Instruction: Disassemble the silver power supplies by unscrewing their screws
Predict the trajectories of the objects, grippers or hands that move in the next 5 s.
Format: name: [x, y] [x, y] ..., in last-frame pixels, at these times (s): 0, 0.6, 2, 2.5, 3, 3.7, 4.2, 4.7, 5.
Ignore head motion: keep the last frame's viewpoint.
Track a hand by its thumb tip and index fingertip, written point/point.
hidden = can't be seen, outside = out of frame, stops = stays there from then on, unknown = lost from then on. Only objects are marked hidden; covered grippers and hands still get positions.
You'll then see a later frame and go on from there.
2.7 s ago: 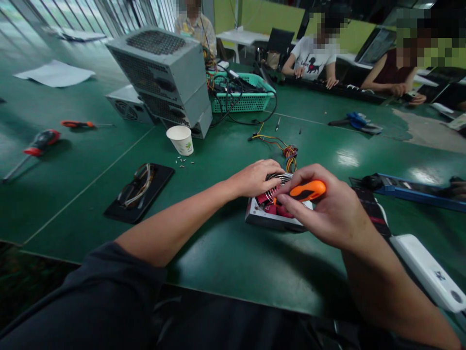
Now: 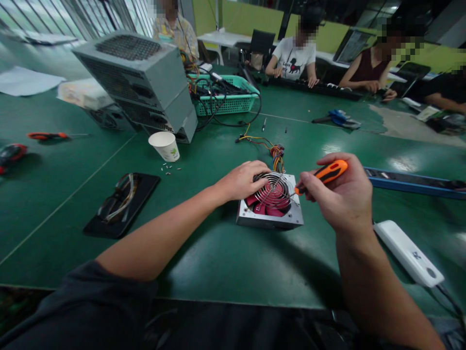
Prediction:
orange and black screwdriver: [325, 175] [338, 187] [347, 172] [311, 144] [290, 155] [270, 180] [262, 189] [296, 149] [293, 146]
round wire fan grille: [272, 189] [273, 190] [273, 195] [269, 194] [268, 195] [264, 199] [259, 202] [271, 194] [269, 194]
left hand: [268, 180]/[273, 176] [266, 181]/[273, 175] [268, 186]/[274, 178] [252, 174]/[261, 168] [253, 186]/[262, 176] [255, 183]/[257, 178] [254, 183]/[257, 177] stops
right hand: [301, 178]/[317, 165] [314, 189]/[331, 173] [329, 172]/[349, 159] [290, 156]/[300, 139] [277, 163]/[282, 153] [268, 184]/[264, 179] [266, 190]/[258, 186] [280, 155]/[290, 145] [278, 152]/[287, 144]

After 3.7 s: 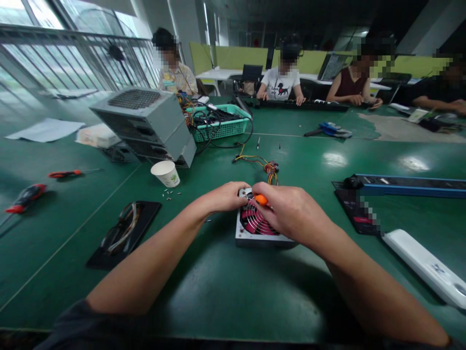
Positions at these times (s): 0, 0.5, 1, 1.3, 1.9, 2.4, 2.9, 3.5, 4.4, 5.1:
orange and black screwdriver: [260, 199] [253, 208] [282, 167] [280, 164] [263, 181] [266, 183] [271, 176] [283, 179] [261, 199] [269, 199]
round wire fan grille: [261, 217] [256, 221] [267, 211] [265, 211] [267, 213] [267, 211] [266, 210] [270, 214] [261, 217] [263, 217]
right hand: [258, 204]/[255, 199] [257, 209]/[250, 206] [269, 174]/[278, 163] [266, 172]/[275, 163] [255, 191]/[257, 178] [256, 191]/[257, 180] [260, 185]/[263, 172] [262, 189]/[276, 178] [246, 210]/[255, 200] [248, 211]/[257, 195]

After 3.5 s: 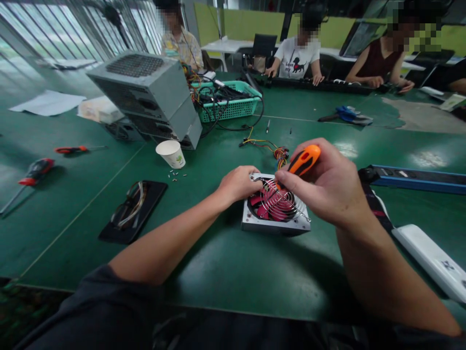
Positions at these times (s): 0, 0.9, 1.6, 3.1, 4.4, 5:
orange and black screwdriver: [301, 162] [274, 184] [286, 183] [284, 182] [250, 206] [260, 185]
round wire fan grille: [278, 200] [269, 203] [271, 203] [271, 204] hidden [259, 207]
right hand: [277, 172]/[293, 162] [257, 194]/[267, 184] [260, 195]/[272, 179] [260, 194]/[271, 177] [235, 222]/[238, 205] [244, 202]/[252, 185]

